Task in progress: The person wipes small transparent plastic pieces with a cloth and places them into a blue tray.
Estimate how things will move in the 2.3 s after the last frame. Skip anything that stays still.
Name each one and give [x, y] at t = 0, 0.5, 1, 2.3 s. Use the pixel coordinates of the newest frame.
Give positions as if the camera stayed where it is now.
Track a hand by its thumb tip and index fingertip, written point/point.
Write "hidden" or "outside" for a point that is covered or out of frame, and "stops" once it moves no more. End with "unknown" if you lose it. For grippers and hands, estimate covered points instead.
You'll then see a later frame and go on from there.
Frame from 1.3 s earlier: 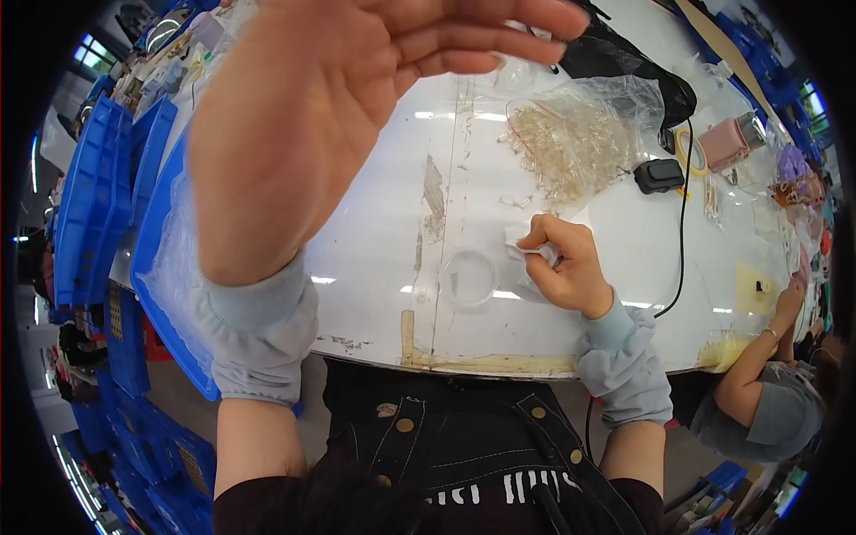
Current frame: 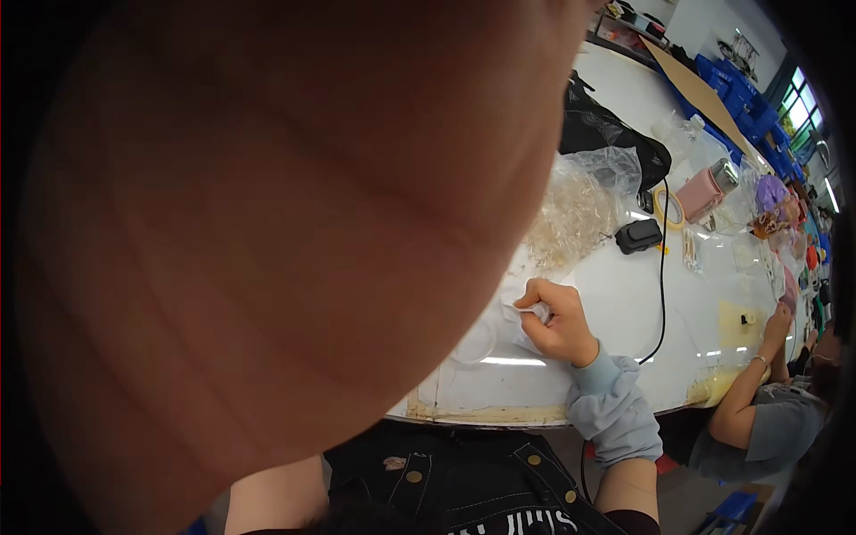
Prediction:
left hand: [296, 221]/[343, 201] [109, 180]/[152, 126] [333, 519]/[480, 429] [371, 130]/[396, 103]

